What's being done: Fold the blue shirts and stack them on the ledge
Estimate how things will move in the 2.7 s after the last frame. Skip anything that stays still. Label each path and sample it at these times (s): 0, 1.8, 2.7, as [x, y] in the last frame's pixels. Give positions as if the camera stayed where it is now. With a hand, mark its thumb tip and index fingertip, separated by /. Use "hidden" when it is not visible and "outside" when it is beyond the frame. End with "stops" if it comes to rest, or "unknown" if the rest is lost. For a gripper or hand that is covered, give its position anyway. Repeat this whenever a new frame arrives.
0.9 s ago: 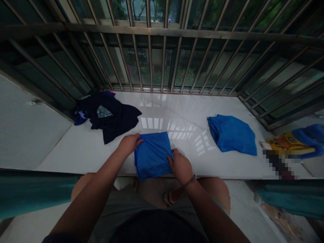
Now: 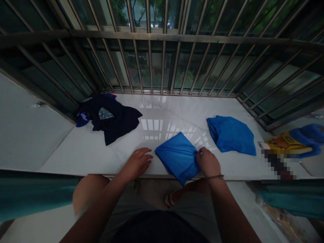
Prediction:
folded blue shirt: [179, 157] [232, 134] [232, 134]
left hand: [149, 160]/[152, 159] [217, 151]/[212, 152] [118, 137]/[116, 136]
right hand: [198, 152]/[199, 153] [254, 143]/[257, 138] [203, 161]/[201, 154]

